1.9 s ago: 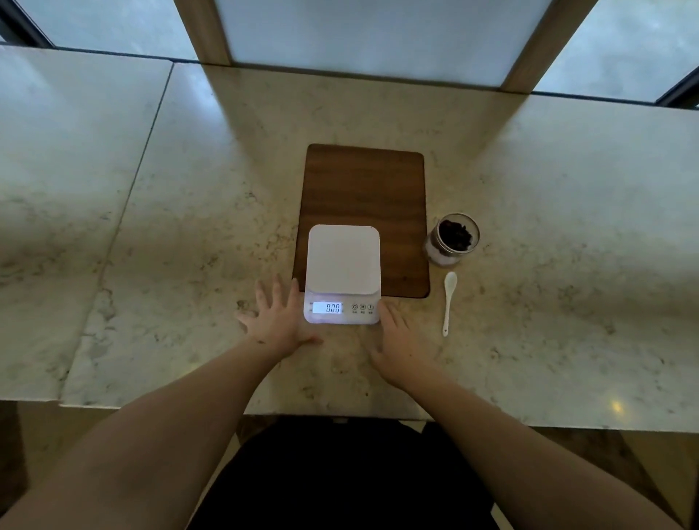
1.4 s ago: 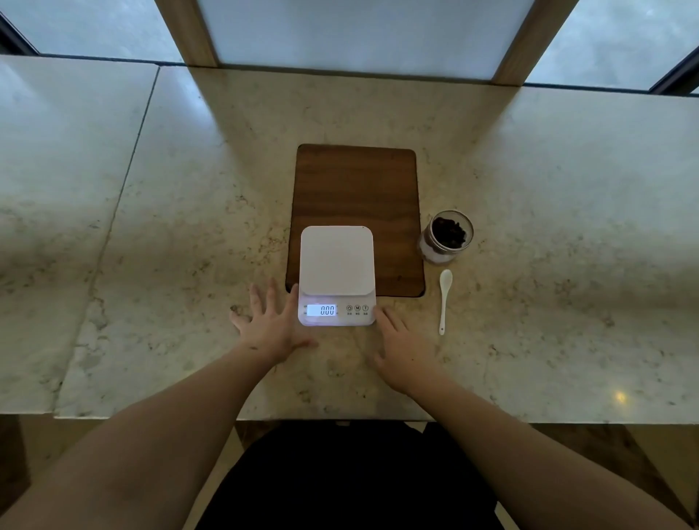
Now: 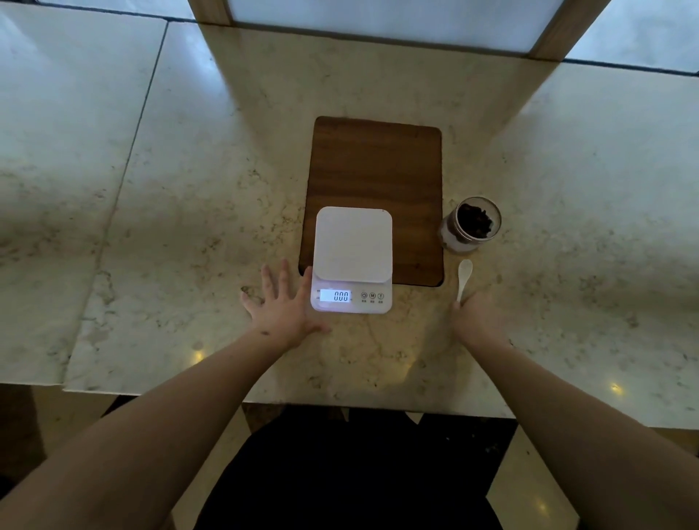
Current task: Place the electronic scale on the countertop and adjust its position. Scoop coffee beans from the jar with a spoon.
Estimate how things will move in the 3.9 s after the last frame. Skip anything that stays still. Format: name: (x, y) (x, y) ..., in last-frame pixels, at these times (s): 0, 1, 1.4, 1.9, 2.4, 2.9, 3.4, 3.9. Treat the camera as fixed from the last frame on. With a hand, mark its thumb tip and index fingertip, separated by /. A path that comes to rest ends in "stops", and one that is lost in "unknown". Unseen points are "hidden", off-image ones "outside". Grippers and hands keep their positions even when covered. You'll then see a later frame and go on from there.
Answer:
small white spoon: (462, 284) (479, 252) (505, 230) (504, 220) (499, 224) (493, 233) (489, 234) (486, 235)
right hand: (454, 302)/(458, 315) (483, 269)/(474, 288) (516, 241)/(512, 258) (518, 236)/(515, 239) (517, 231)/(514, 232) (505, 236)/(500, 244) (500, 241)/(498, 244) (495, 244)/(496, 246)

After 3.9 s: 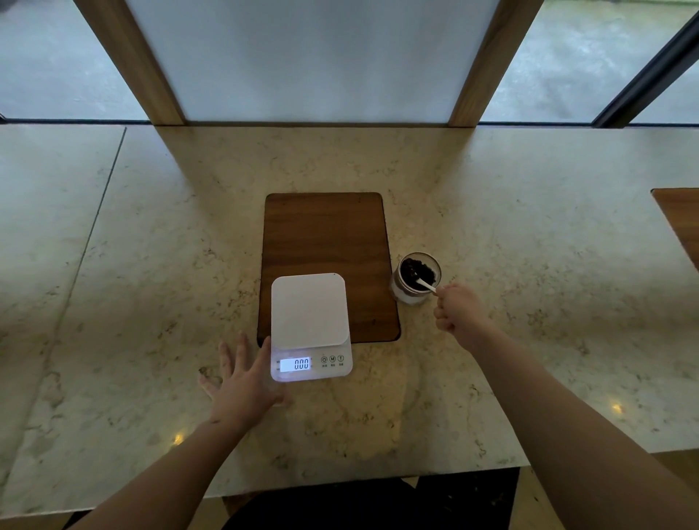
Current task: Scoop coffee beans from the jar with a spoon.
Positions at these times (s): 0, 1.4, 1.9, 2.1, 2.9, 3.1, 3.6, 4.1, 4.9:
small white spoon: (428, 286) (442, 272) (438, 287) (436, 289) (430, 292) (429, 293) (439, 285) (428, 290) (429, 289)
right hand: (440, 293)/(440, 295) (462, 288)/(458, 288) (453, 284)/(449, 291) (453, 289)/(450, 294) (444, 305)/(445, 302) (441, 304)/(441, 304) (455, 291)/(450, 298) (441, 296)/(437, 297) (441, 301)/(440, 304)

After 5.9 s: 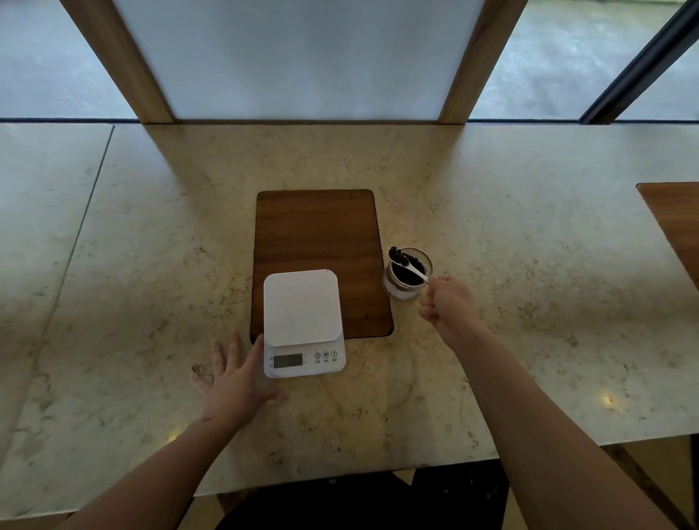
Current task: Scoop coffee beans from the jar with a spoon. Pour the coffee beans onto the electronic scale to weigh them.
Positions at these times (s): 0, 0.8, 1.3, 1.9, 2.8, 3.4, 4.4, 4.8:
small white spoon: (416, 271) (347, 291) (328, 308) (329, 306) (325, 287) (320, 286) (347, 308) (345, 311)
spoonful of coffee beans: (399, 257) (330, 279) (311, 297) (309, 296) (303, 301) stops
right hand: (432, 281)/(430, 285) (366, 299)/(362, 304) (347, 315)/(341, 317) (346, 311)/(341, 316) (344, 293)/(337, 301) (336, 284)/(330, 288) (364, 322)/(353, 332) (361, 326)/(351, 336)

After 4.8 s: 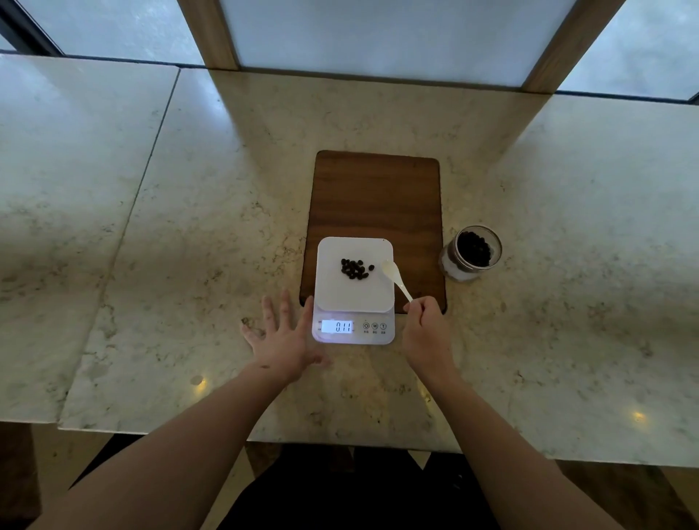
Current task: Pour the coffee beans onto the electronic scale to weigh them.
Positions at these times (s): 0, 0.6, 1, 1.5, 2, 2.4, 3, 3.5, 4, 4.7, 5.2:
small white spoon: (401, 285) (489, 260) (497, 257) (495, 259) (485, 263) (485, 264) (486, 265) (486, 263) (487, 262) (494, 254) (446, 254)
spoonful of coffee beans: hidden hidden hidden hidden hidden hidden hidden (468, 244) (470, 243) (475, 236) (424, 239)
right hand: (416, 302)/(404, 311) (500, 276)/(491, 285) (514, 265)/(509, 276) (513, 264)/(505, 275) (502, 265)/(496, 276) (500, 265)/(493, 275) (503, 268)/(492, 276) (503, 270)/(491, 276) (505, 273)/(493, 277) (515, 265)/(504, 268) (470, 262)/(457, 267)

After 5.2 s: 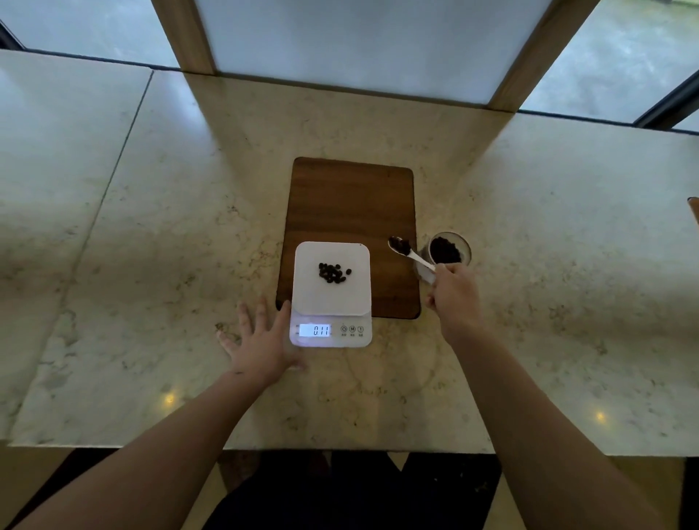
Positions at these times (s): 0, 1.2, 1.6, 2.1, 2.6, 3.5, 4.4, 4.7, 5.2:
small white spoon: (419, 259) (366, 276) (367, 274) (375, 261) (364, 253) (372, 303) (398, 315) (410, 312) (435, 321)
spoonful of coffee beans: (399, 245) (343, 268) stops
right hand: (441, 267)/(430, 271) (387, 281)/(379, 288) (387, 279)/(382, 288) (396, 266)/(389, 272) (384, 259)/(377, 265) (390, 315)/(380, 317) (409, 339)/(399, 342) (405, 341)/(400, 343) (435, 340)/(435, 342)

